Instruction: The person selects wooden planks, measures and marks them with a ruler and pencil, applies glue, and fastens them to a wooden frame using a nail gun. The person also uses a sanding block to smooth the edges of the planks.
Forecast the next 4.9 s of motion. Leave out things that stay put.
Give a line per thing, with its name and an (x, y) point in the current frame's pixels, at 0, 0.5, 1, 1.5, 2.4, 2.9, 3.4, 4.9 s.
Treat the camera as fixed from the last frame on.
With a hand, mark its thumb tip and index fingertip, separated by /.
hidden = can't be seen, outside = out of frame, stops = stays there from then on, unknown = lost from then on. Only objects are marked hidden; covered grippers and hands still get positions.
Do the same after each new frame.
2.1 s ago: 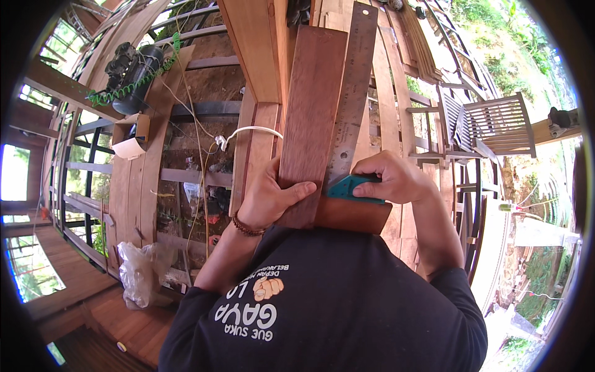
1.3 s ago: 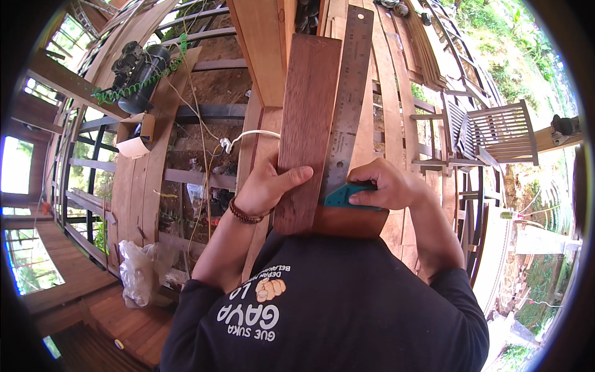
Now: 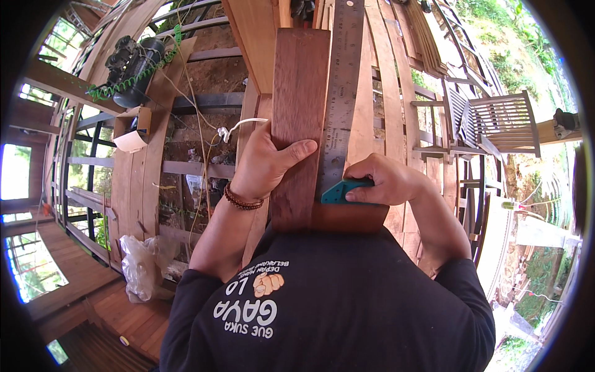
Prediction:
L-shaped wooden plank assembly: (298, 154) (298, 152) (294, 153) (294, 152) (221, 141) (274, 149) (289, 149) (293, 157)
steel try square with teal handle: (340, 119) (340, 119) (338, 120) (336, 118) (382, 89) (337, 93) (328, 108) (332, 119)
left hand: (317, 144)/(307, 120) (315, 143)/(311, 126) (312, 146)/(307, 121) (309, 141)/(301, 120) (234, 152)/(232, 149) (284, 123)/(290, 118) (305, 131)/(301, 113) (309, 144)/(306, 126)
right hand: (350, 197)/(350, 189) (350, 199)/(348, 192) (346, 201)/(344, 195) (345, 196)/(347, 189) (359, 144)/(365, 143) (354, 162)/(355, 157) (346, 183)/(346, 176) (345, 195)/(349, 187)

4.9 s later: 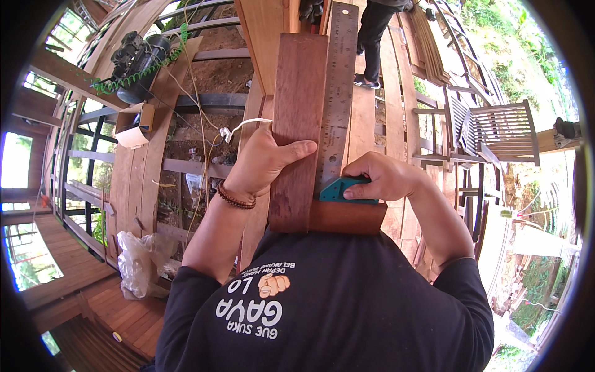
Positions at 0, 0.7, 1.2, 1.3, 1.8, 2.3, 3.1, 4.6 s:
L-shaped wooden plank assembly: (297, 156) (296, 159) (295, 164) (294, 165) (286, 158) (205, 130) (282, 159) hidden
steel try square with teal handle: (337, 121) (334, 123) (329, 127) (328, 128) (333, 116) (384, 94) (326, 111) (326, 120)
left hand: (313, 144)/(311, 127) (312, 145)/(300, 123) (309, 145)/(300, 123) (310, 144)/(308, 125) (298, 135)/(300, 124) (221, 131)/(225, 130) (292, 138)/(299, 131) unknown
right hand: (347, 196)/(350, 189) (346, 198)/(353, 190) (344, 196)/(348, 190) (341, 198)/(356, 190) (346, 178)/(351, 171) (365, 153)/(375, 153) (351, 182)/(351, 175) (344, 190)/(346, 181)

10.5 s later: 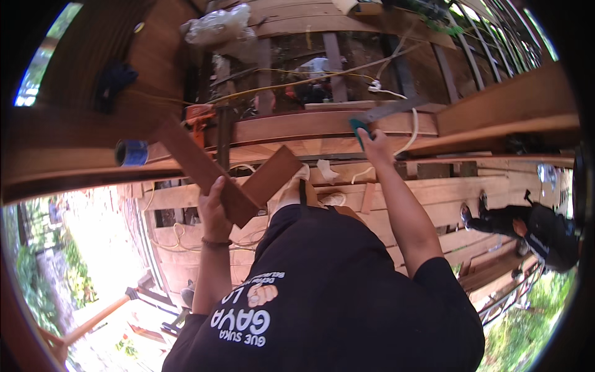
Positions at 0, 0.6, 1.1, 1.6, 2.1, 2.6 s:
L-shaped wooden plank assembly: (223, 184) (257, 139) (290, 124) (293, 124) (289, 120) (286, 116)
orange pneumatic nail gun: (206, 130) (206, 130) (209, 129) (205, 131) (220, 142) (250, 138)
left hand: (222, 179)/(224, 175) (255, 127)/(264, 130) (210, 135)/(197, 135) (209, 134)/(205, 130) (227, 154)/(224, 146) (249, 154)/(246, 143)
right hand: (361, 129)/(371, 141) (318, 153)/(316, 151) (328, 155)/(329, 155) (329, 154)/(330, 156) (326, 152)/(327, 154) (322, 148)/(321, 152)

